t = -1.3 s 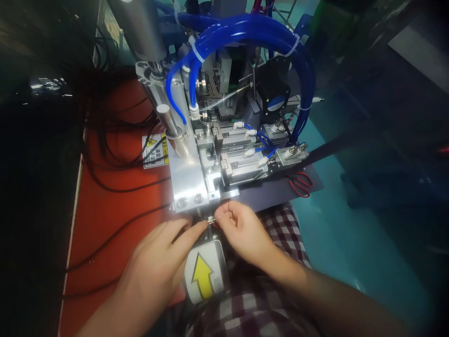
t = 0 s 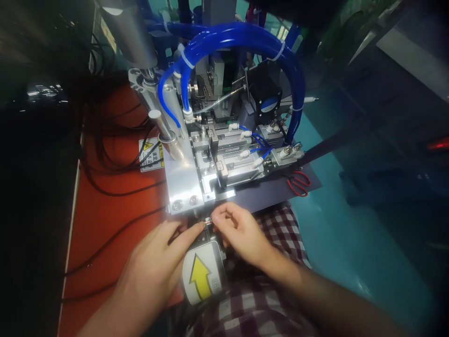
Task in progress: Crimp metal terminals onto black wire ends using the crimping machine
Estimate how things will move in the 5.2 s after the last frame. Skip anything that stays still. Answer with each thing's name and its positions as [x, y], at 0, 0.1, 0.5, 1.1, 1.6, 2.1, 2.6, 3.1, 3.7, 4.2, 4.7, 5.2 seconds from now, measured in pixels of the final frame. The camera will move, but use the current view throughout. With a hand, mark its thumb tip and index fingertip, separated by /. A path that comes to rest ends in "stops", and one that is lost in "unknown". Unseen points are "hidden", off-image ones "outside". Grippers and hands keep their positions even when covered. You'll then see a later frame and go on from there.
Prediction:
black cable with stripped wire ends: [102, 289] [102, 289] [105, 286] [95, 293] [88, 306] [86, 304] [85, 305] [77, 315] [151, 275] [141, 273] [143, 258] [143, 262]
left hand: [182, 243]/[200, 227] [182, 243]/[200, 227] [179, 243]/[200, 227] [174, 240]/[196, 226] [176, 241]/[195, 225] [174, 242]/[195, 226] [177, 242]/[194, 227] [179, 241]/[196, 225] [140, 269]/[141, 264] [110, 268]/[127, 256] [110, 282]/[134, 254] [112, 288]/[136, 253]
right hand: [213, 217]/[215, 224] [212, 219]/[215, 225] [212, 219]/[215, 225] [210, 214]/[215, 225] [217, 213]/[219, 223] [214, 224]/[214, 223] [209, 217]/[219, 228] [208, 216]/[217, 228] [208, 220]/[219, 232] [208, 222]/[220, 230] [241, 222]/[239, 233] [256, 246]/[261, 258]

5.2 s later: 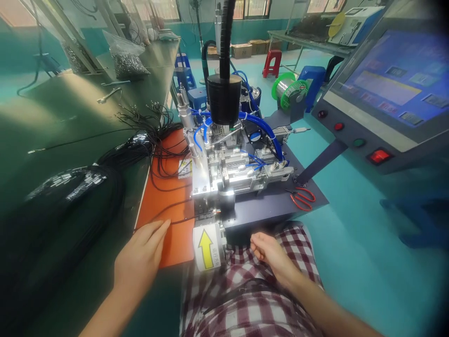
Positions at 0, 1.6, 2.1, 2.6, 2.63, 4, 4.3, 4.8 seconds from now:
black cable with stripped wire ends: [175, 222] [163, 215] stops
black cable with stripped wire ends: hidden [54, 268] [171, 232] [166, 243] [166, 244] [147, 239] stops
left hand: [158, 237]/[171, 224] [35, 284]/[56, 268] [150, 232]/[152, 243] [110, 235]/[109, 221] [105, 232]/[103, 221] [214, 219]/[212, 225] [212, 220]/[210, 226] [210, 223]/[209, 227]

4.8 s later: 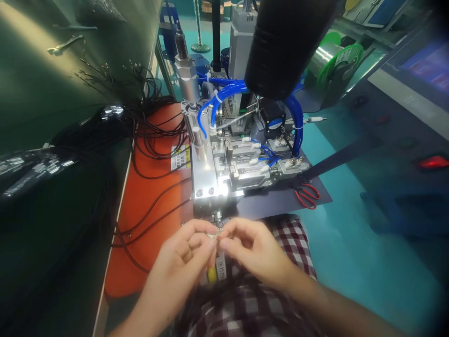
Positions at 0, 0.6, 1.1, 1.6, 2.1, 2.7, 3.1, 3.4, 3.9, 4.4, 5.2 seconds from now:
black cable with stripped wire ends: [133, 263] [134, 263] [135, 263] [141, 269] [140, 270] [129, 269] [128, 268] [130, 265] [128, 271] [128, 270] [131, 268]
left hand: [221, 239]/[216, 239] [219, 239]/[219, 242] [221, 241]/[217, 244] [226, 259]/[224, 261] [229, 257]/[224, 262] [215, 238]/[210, 250] [211, 236]/[207, 251] [211, 233]/[207, 250] [213, 235]/[207, 250] [215, 230]/[208, 242] [214, 232]/[209, 238]
right hand: [219, 241]/[221, 245] [222, 238]/[225, 242] [223, 239]/[227, 242] [233, 258]/[234, 256] [229, 250]/[233, 258] [220, 233]/[223, 238] [213, 238]/[220, 240] [211, 238]/[218, 242] [214, 234]/[218, 240] [217, 226]/[221, 235] [212, 233]/[217, 237]

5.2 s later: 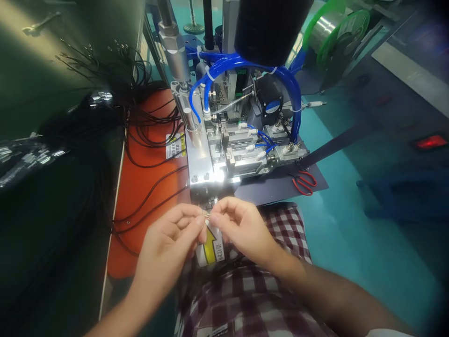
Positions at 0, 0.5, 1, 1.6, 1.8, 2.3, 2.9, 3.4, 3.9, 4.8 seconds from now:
black cable with stripped wire ends: [128, 250] [126, 251] [128, 252] [136, 241] [138, 239] stops
left hand: [209, 216]/[205, 223] [210, 216]/[206, 226] [211, 216]/[206, 230] [208, 208]/[214, 207] [205, 208]/[214, 204] stops
right hand: [207, 217]/[213, 221] [208, 217]/[214, 223] [212, 215]/[215, 222] [222, 197]/[226, 205] stops

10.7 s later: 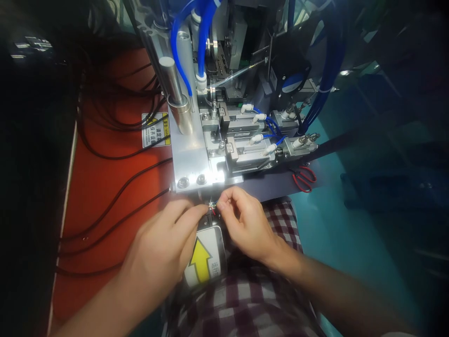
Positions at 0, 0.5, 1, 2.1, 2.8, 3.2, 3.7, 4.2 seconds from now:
black cable with stripped wire ends: [91, 272] [91, 271] [90, 273] [87, 275] [88, 275] [87, 279] stops
left hand: [194, 220]/[206, 211] [193, 220]/[206, 211] [193, 221]/[206, 211] [193, 220]/[206, 211] [194, 222]/[206, 211] [192, 224]/[205, 213] [190, 223]/[204, 213] [185, 224]/[203, 213]
right hand: [221, 204]/[221, 210] [221, 202]/[220, 206] [220, 205]/[219, 211] [219, 203]/[217, 211] [220, 201]/[220, 212] [216, 200]/[222, 211] [218, 212]/[218, 221] [217, 207]/[221, 212]

